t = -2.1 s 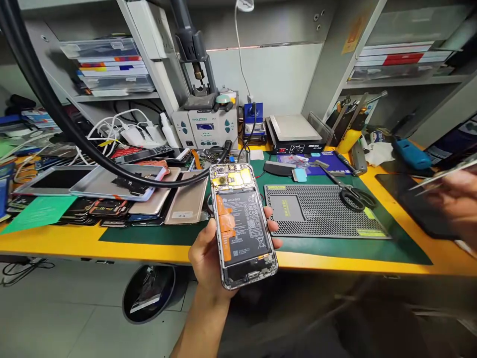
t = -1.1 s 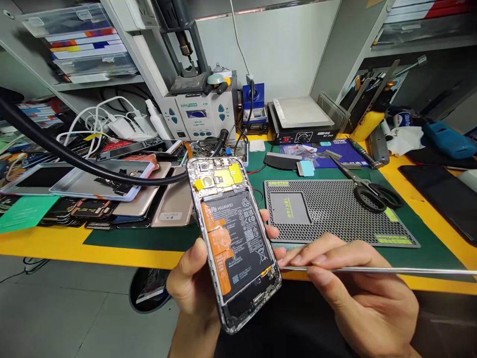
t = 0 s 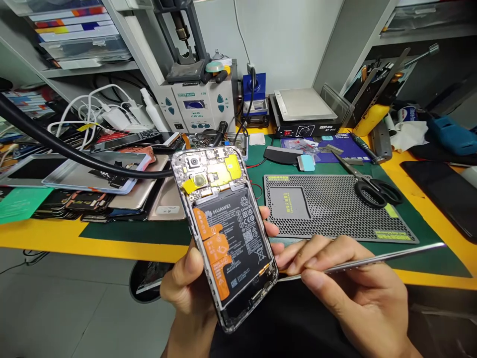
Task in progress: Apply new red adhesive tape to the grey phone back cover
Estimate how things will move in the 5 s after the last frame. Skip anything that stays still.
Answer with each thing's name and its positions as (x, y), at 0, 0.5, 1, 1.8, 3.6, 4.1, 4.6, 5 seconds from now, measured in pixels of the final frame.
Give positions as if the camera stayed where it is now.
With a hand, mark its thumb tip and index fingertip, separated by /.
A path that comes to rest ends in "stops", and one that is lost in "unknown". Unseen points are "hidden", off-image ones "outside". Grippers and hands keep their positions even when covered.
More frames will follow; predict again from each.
opened Huawei phone with exposed battery: (226, 236) (224, 237) (225, 241) (225, 239) (225, 238) (225, 237) (166, 259) hidden
long metal tweezers: (361, 263) (347, 275) (353, 278) (354, 285) hidden hidden hidden (41, 334)
left hand: (197, 246)/(254, 208) (200, 253)/(253, 212) (201, 259)/(252, 213) (204, 265)/(254, 214) (186, 243)/(250, 210) (186, 243)/(246, 208) (101, 279)/(184, 222) unknown
right hand: (307, 269)/(310, 279) (293, 285)/(296, 296) (300, 280)/(304, 294) (297, 284)/(304, 303) unknown

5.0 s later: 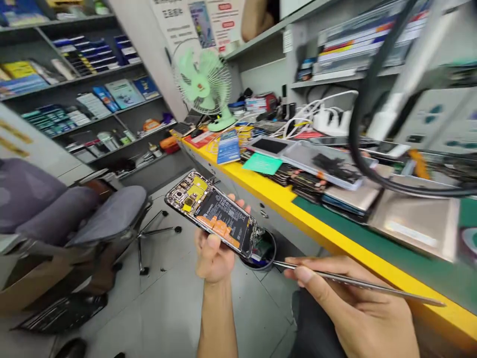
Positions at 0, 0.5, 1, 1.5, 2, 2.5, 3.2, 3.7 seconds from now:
opened Huawei phone with exposed battery: (214, 213) (185, 200) (188, 200) (187, 200) (187, 200) (187, 200) (189, 203) (193, 209)
long metal tweezers: (358, 283) (256, 211) (246, 213) (247, 211) (248, 212) (249, 211) (255, 211) (261, 219)
left hand: (214, 234)/(216, 200) (190, 211)/(189, 195) (193, 214)/(191, 193) (196, 215)/(191, 196) (196, 213)/(189, 193) (195, 215)/(191, 194) (189, 219)/(198, 197) (192, 226)/(196, 200)
right hand: (295, 268)/(293, 269) (233, 220)/(232, 221) (224, 222)/(223, 224) (225, 218)/(225, 221) (227, 220)/(226, 220) (229, 218)/(226, 218) (234, 218)/(229, 219) (246, 221)/(239, 215)

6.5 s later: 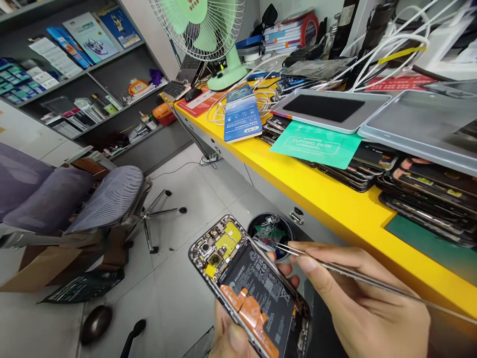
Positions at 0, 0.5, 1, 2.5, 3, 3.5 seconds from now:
opened Huawei phone with exposed battery: (252, 290) (252, 288) (252, 286) (215, 257) (210, 254) (207, 252)
long metal tweezers: (365, 279) (349, 260) (352, 266) (338, 266) (343, 279) (340, 284)
right hand: (303, 256)/(299, 254) (285, 247)/(282, 249) (284, 251)/(281, 253) (287, 259)/(287, 263) (294, 280)/(295, 284) (296, 291)/(296, 296)

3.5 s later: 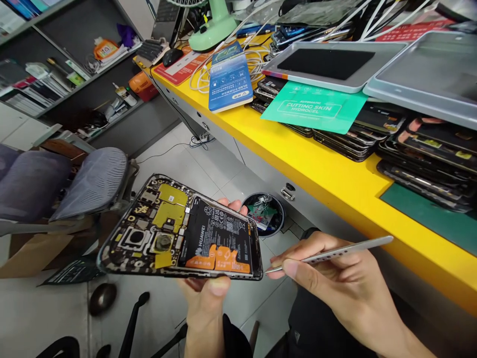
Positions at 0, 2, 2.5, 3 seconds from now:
long metal tweezers: (330, 255) (342, 252) hidden hidden
right hand: (284, 264)/(285, 268) (281, 245)/(283, 247) unknown

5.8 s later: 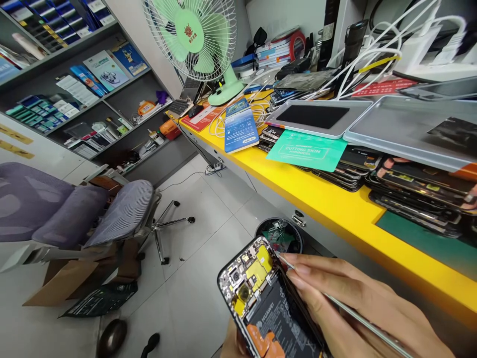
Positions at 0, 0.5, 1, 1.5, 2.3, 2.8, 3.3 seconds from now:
opened Huawei phone with exposed battery: hidden (276, 310) (263, 305) (234, 308) (233, 318) (249, 325) (257, 329)
long metal tweezers: (350, 313) (377, 288) (382, 261) (329, 267) (316, 254) (345, 296) (371, 303)
right hand: (300, 292)/(285, 273) (310, 261)/(301, 256) (303, 243)/(304, 240) (296, 253)/(292, 248) (298, 243)/(298, 240) (290, 270)/(280, 255) (303, 277)/(288, 272)

